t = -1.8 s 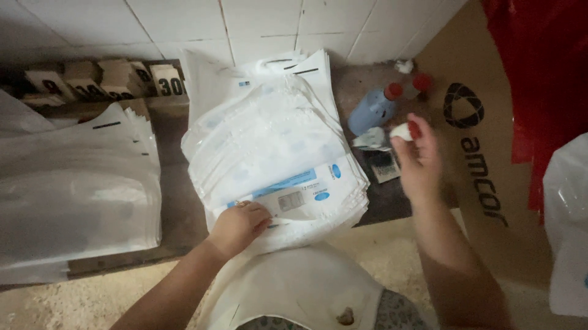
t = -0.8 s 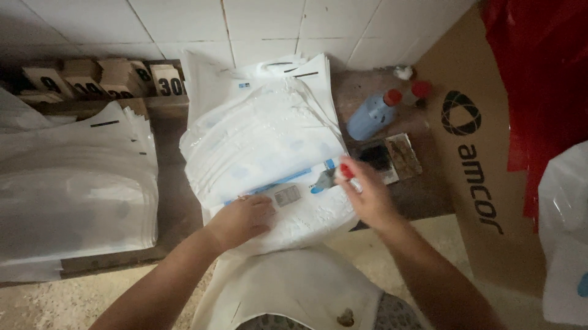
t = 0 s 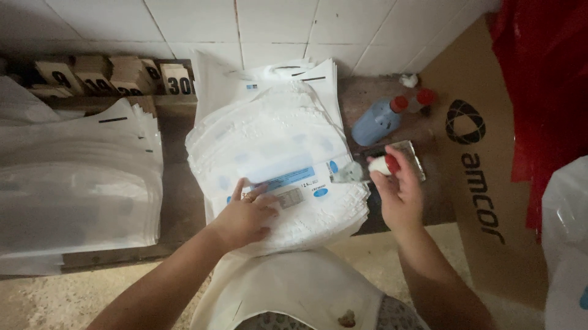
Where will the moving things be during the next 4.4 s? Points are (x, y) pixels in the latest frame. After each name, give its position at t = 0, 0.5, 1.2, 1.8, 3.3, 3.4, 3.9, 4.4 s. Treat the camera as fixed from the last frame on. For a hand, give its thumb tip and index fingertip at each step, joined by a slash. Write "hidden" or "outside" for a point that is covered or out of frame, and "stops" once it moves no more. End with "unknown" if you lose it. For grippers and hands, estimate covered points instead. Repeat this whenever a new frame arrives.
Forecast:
date stamp with red and white handle: (369, 168) (375, 190) (343, 161) (392, 153) (367, 169) (370, 176) (386, 183) (350, 189)
left hand: (265, 228)/(274, 215) (263, 207)/(263, 203) (262, 234)/(273, 213) (259, 195)/(259, 192) (282, 219)/(284, 207) (275, 218)/(283, 207) (256, 212)/(257, 209) (257, 198)/(244, 207)
right hand: (372, 177)/(387, 151) (377, 199)/(393, 173) (348, 165)/(358, 142) (394, 159)/(403, 141) (375, 177)/(389, 152) (375, 182)/(390, 158) (391, 188)/(405, 165) (355, 197)/(366, 172)

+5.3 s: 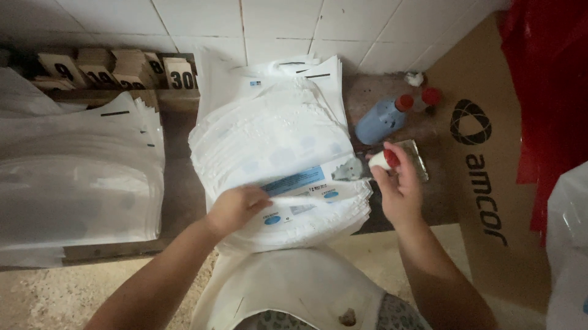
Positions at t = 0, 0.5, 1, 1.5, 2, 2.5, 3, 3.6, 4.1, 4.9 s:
date stamp with red and white handle: (367, 164) (374, 178) (366, 186) (323, 181) (405, 146) (398, 148) (327, 184) (336, 189) (376, 164) (352, 166)
stack of white plastic bags with blue print: (277, 165) (278, 165) (278, 163) (279, 164) (280, 163) (282, 164) (279, 163) (282, 167) (280, 164) (282, 177)
left hand: (264, 204)/(268, 202) (269, 211)/(272, 202) (278, 205)/(267, 211) (279, 213)/(286, 194) (262, 191)/(265, 187) (277, 235)/(286, 214) (259, 221)/(264, 213) (227, 162)/(221, 154) (265, 221)/(265, 216) (308, 329)/(338, 300)
right hand: (374, 171)/(388, 145) (383, 184)/(400, 161) (371, 194)/(385, 172) (324, 187)/(327, 165) (410, 152)/(421, 131) (401, 155)/(410, 135) (328, 191)/(329, 170) (338, 197)/(343, 174) (381, 172)/(392, 147) (355, 173)/(362, 151)

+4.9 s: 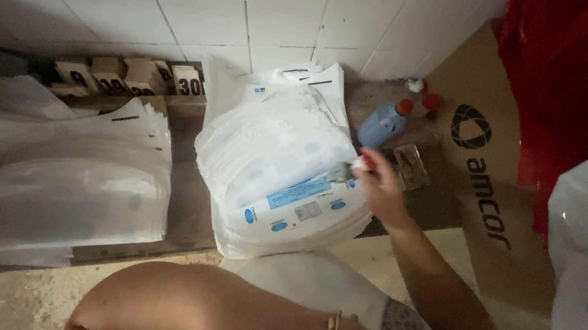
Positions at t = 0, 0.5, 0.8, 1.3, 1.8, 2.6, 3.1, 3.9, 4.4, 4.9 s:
date stamp with red and white handle: (353, 168) (398, 153) (403, 150) (363, 196) (360, 167) (353, 171) (400, 193) (326, 178) (408, 155) (396, 157)
left hand: (307, 312)/(336, 285) (283, 245)/(288, 228) (275, 225)/(276, 220) (266, 162)/(263, 163) (268, 230)/(274, 226) (284, 223)/(285, 219) (282, 219)/(281, 218) (287, 233)/(295, 219) (279, 233)/(292, 214) (272, 197)/(271, 195)
right hand: (356, 174)/(363, 153) (400, 162)/(409, 143) (410, 155)/(421, 136) (368, 204)/(378, 183) (368, 173)/(375, 150) (356, 178)/(365, 156) (409, 202)/(425, 181) (323, 181)/(330, 160) (414, 162)/(425, 141) (401, 164)/(408, 143)

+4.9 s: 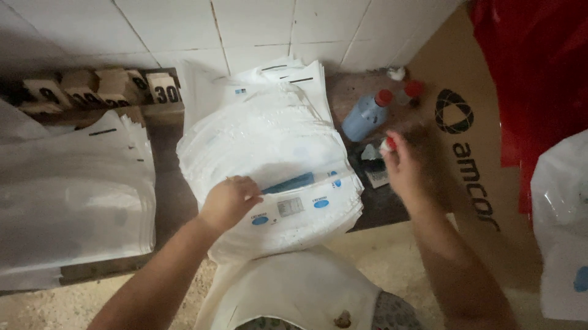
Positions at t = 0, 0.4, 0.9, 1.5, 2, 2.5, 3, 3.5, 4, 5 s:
date stamp with red and white handle: (380, 148) (384, 163) (311, 188) (364, 181) (335, 189) (313, 180) (378, 147) (383, 146) (320, 190) (364, 182)
stack of white plastic bags with blue print: (268, 169) (268, 166) (268, 169) (266, 170) (267, 168) (268, 168) (268, 168) (268, 169) (268, 170) (255, 167)
left hand: (259, 199)/(257, 197) (272, 196)/(258, 206) (272, 220)/(277, 207) (259, 213)/(262, 207) (269, 194)/(254, 205) (269, 239)/(279, 213) (250, 217)/(262, 207) (254, 217)/(253, 214) (239, 169)/(236, 160) (283, 255)/(309, 235)
right hand: (386, 155)/(391, 133) (397, 166)/(410, 145) (313, 193)/(314, 173) (372, 187)/(380, 161) (338, 197)/(347, 173) (313, 186)/(315, 164) (380, 150)/(388, 133) (387, 150)/(400, 131) (322, 199)/(324, 176) (373, 190)/(381, 166)

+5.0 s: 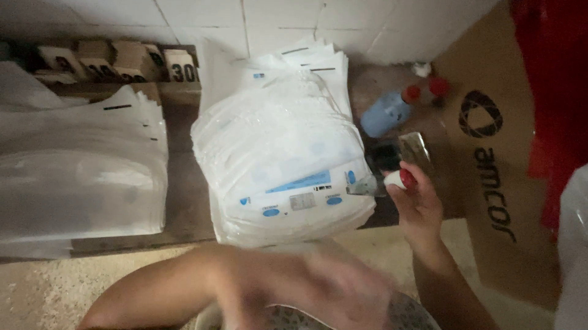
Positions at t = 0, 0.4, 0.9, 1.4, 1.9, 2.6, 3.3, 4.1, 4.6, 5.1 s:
date stamp with red and white handle: (384, 182) (389, 184) (387, 190) (335, 179) (391, 181) (373, 195) (329, 191) (336, 189) (393, 145) (397, 148)
left hand: (305, 253)/(332, 234) (295, 235)/(298, 218) (287, 206)/(283, 200) (286, 230)/(295, 211) (286, 222)/(290, 217) (293, 200)/(288, 196) (283, 166)/(279, 161) (254, 162)/(254, 152) (278, 232)/(289, 219) (277, 217)/(268, 213)
right hand: (393, 190)/(404, 166) (400, 192)/(412, 170) (397, 201)/(410, 177) (336, 184)/(340, 163) (402, 188)/(414, 165) (380, 205)/(391, 180) (330, 197)/(334, 177) (337, 200)/(341, 178) (398, 151)/(413, 129) (400, 150)/(409, 133)

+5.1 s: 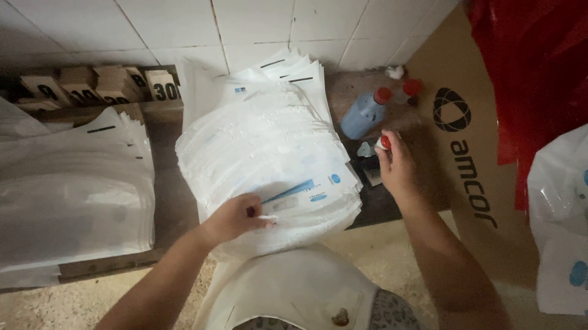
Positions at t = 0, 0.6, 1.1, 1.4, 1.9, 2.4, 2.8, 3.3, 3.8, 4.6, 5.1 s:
date stamp with red and white handle: (375, 147) (398, 160) (314, 194) (338, 170) (331, 192) (359, 184) (314, 191) (389, 139) (381, 141) (354, 167) (314, 198)
left hand: (266, 223)/(256, 220) (260, 203)/(259, 200) (264, 192)/(262, 185) (262, 233)/(268, 225) (257, 196)/(248, 199) (267, 208)/(260, 217) (272, 220)/(279, 206) (248, 214)/(255, 201) (234, 167)/(232, 157) (260, 228)/(262, 222) (266, 227)/(271, 212)
right hand: (378, 148)/(385, 131) (410, 159)/(424, 141) (315, 201)/(317, 181) (343, 177)/(350, 155) (334, 200)/(341, 176) (367, 190)/(378, 168) (314, 199)/(316, 180) (394, 145)/(405, 126) (386, 147)/(393, 128) (360, 178)/(369, 154) (315, 205)/(318, 187)

